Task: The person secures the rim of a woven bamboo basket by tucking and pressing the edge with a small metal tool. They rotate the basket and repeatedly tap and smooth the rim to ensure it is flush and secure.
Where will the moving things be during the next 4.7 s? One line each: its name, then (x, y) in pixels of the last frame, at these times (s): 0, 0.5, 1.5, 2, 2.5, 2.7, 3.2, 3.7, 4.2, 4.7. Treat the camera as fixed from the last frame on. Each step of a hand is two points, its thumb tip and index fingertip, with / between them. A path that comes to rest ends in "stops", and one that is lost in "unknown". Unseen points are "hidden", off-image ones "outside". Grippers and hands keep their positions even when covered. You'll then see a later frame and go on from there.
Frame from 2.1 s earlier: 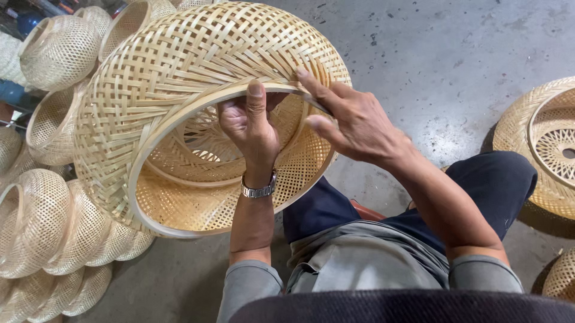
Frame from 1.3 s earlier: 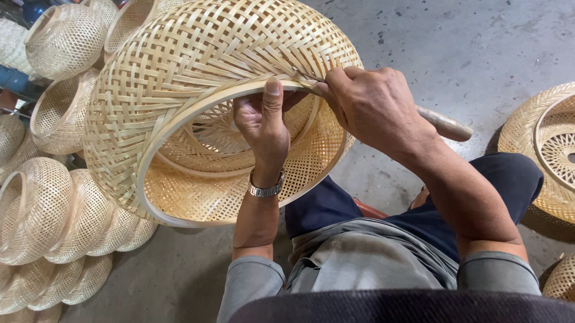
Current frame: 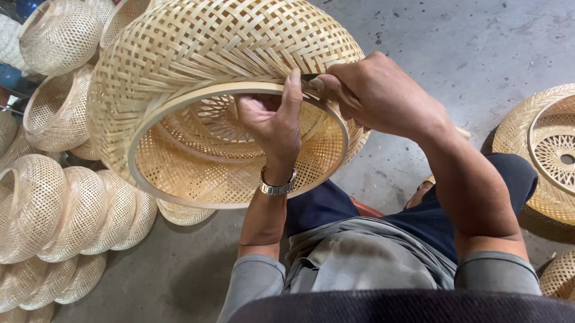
large woven bamboo basket: (226, 100) (232, 102) (239, 103) (230, 115) (251, 117) (271, 118) (327, 124) (332, 127) (336, 130) (339, 129)
knife with wooden handle: (359, 93) (399, 84) (401, 98) (397, 76) (411, 82) (434, 96) (493, 148) (475, 157) (464, 160) (535, 155)
left hand: (294, 77)/(274, 68) (301, 78)/(255, 60) (322, 103)/(311, 82) (323, 118)/(314, 92) (334, 122)/(330, 93) (352, 133)/(355, 90) (431, 153)/(453, 133) (427, 172)/(448, 150) (425, 166)/(449, 159) (424, 151)/(445, 161)
right hand: (318, 78)/(332, 95) (356, 87)/(379, 52) (355, 108)/(361, 68) (344, 127)/(323, 99) (358, 141)/(342, 101) (386, 145)/(363, 102) (445, 179)/(447, 135) (433, 189)/(444, 158) (431, 190)/(438, 163) (505, 134)/(518, 121)

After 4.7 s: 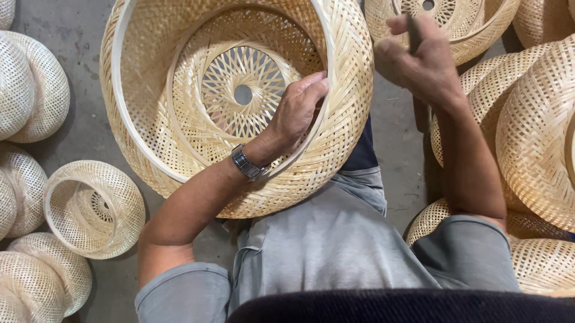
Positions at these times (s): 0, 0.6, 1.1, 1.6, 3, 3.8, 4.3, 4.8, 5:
large woven bamboo basket: (236, 88) (237, 78) (149, 55) (126, 59) (136, 58) (136, 55) (149, 56) (154, 57) (146, 50)
knife with wooden handle: (415, 52) (396, 71) outside (376, 21) (378, 24) (389, 18) (376, 3) outside outside
left hand: (325, 81)/(347, 85) outside outside outside outside outside outside outside outside
right hand: (387, 41)/(393, 26) (362, 56)/(362, 18) outside (282, 29)/outside (294, 30)/outside (314, 11)/outside (297, 16)/outside outside (301, 26)/outside

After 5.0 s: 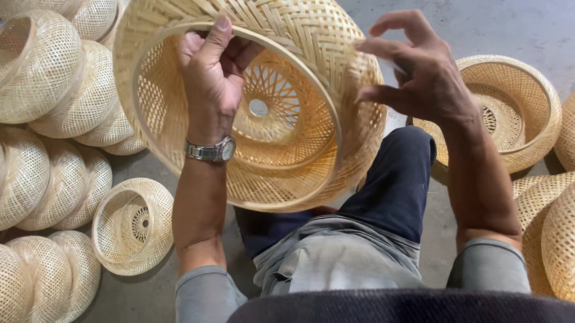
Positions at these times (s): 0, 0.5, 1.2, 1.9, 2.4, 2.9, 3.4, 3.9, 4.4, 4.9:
large woven bamboo basket: (250, 92) (245, 94) (245, 100) (246, 96) (251, 95) (249, 93) (215, 75) (213, 65) (199, 67) (191, 82)
knife with wooden handle: (409, 76) (402, 65) (392, 65) (397, 68) (401, 74) (410, 75) (385, 124) (374, 159) (363, 156) (328, 75)
left hand: (219, 18)/(228, 23) (228, 19)/(240, 20) (236, 26)/(241, 27) (244, 27)/(248, 29) (257, 25)/(258, 26) (261, 23)/(267, 22) (206, 18)/(208, 27) (209, 22)/(221, 30) (224, 30)/(221, 22) (226, 37)/(219, 29)
right hand: (361, 98)/(366, 48) (348, 125)/(335, 75) (344, 128)/(330, 84) (347, 120)/(338, 84) (351, 115)/(343, 85) (358, 117)/(345, 81) (358, 104)/(362, 81) (367, 125)/(356, 121) (354, 131)/(342, 135) (317, 74)/(316, 38)

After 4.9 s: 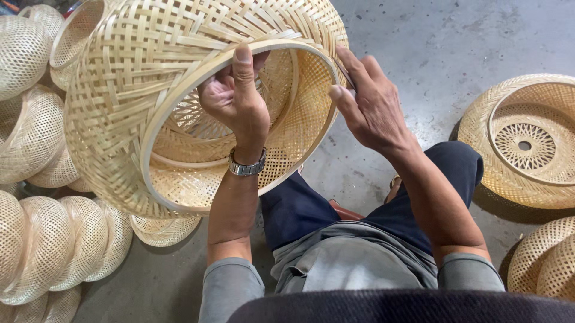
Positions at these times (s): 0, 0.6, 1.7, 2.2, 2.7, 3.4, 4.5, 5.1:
large woven bamboo basket: (207, 97) (207, 85) (209, 84) (220, 78) (216, 80) (239, 79) (229, 101) (206, 110)
knife with wooden handle: (350, 90) (340, 67) (338, 53) (381, 70) (373, 68) (379, 23) (351, 70) (352, 103)
left hand: (242, 51)/(236, 42) (230, 62)/(219, 54) (234, 68)/(218, 53) (235, 67)/(224, 55) (240, 67)/(233, 60) (166, 112)/(180, 77) (181, 74)/(185, 56) (168, 82)/(180, 69)
right hand: (338, 88)/(340, 47) (298, 79)/(293, 32) (331, 57)/(329, 45) (307, 71)/(331, 70) (310, 59)/(334, 70) (340, 66)/outside (325, 70)/(336, 36) (318, 133)/(349, 60)

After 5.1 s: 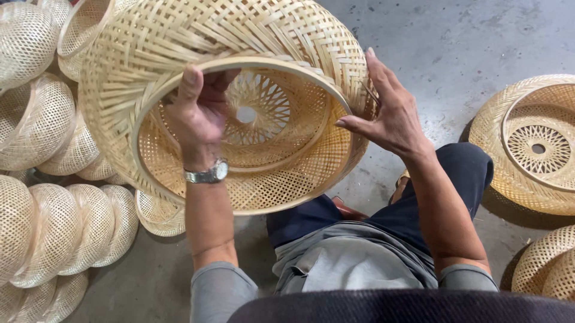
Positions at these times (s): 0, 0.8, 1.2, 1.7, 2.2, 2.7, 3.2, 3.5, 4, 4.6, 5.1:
large woven bamboo basket: (227, 100) (259, 110) (303, 134) (321, 152) (325, 155) (320, 151) (321, 149) stops
knife with wooden handle: (372, 94) (385, 158) (403, 221) (414, 252) (474, 247) (470, 235) (472, 232) (465, 238) stops
left hand: (193, 72)/(203, 59) (355, 116)/(328, 77) (398, 164)/(393, 115) (419, 188)/(426, 139) (413, 207)/(419, 156) (409, 212)/(418, 163) (406, 215)/(413, 170) (405, 216)/(412, 171) (410, 214)/(420, 173) (409, 215)/(418, 179) (407, 210)/(413, 171)
right hand: (336, 125)/(371, 51) (344, 168)/(401, 114) (369, 221)/(427, 188) (384, 250)/(433, 222) (443, 228)/(461, 210) (416, 226)/(422, 204) (416, 228)/(429, 202) (410, 226)/(426, 199) (406, 230)/(421, 202) (414, 224)/(424, 200) (409, 225)/(426, 196)

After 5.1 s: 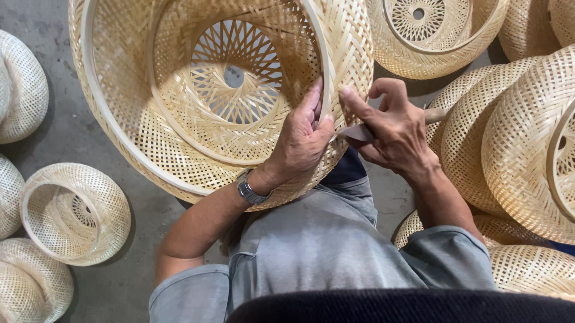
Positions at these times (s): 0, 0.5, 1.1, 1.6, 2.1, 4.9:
large woven bamboo basket: (221, 74) (229, 76) (225, 75) (220, 75) (223, 75) (236, 71)
knife with wooden handle: (391, 125) (390, 112) (391, 94) (379, 90) (423, 68) hidden
left hand: (332, 114)/(325, 70) (332, 115)/(329, 75) (334, 116)/(329, 75) (333, 116)/(328, 73) (334, 116)/(329, 75) outside
right hand: (341, 132)/(346, 93) (343, 125)/(353, 78) (349, 123)/(350, 78) (349, 120)/(346, 75) (375, 69)/(392, 29) (407, 35)/(405, 11)

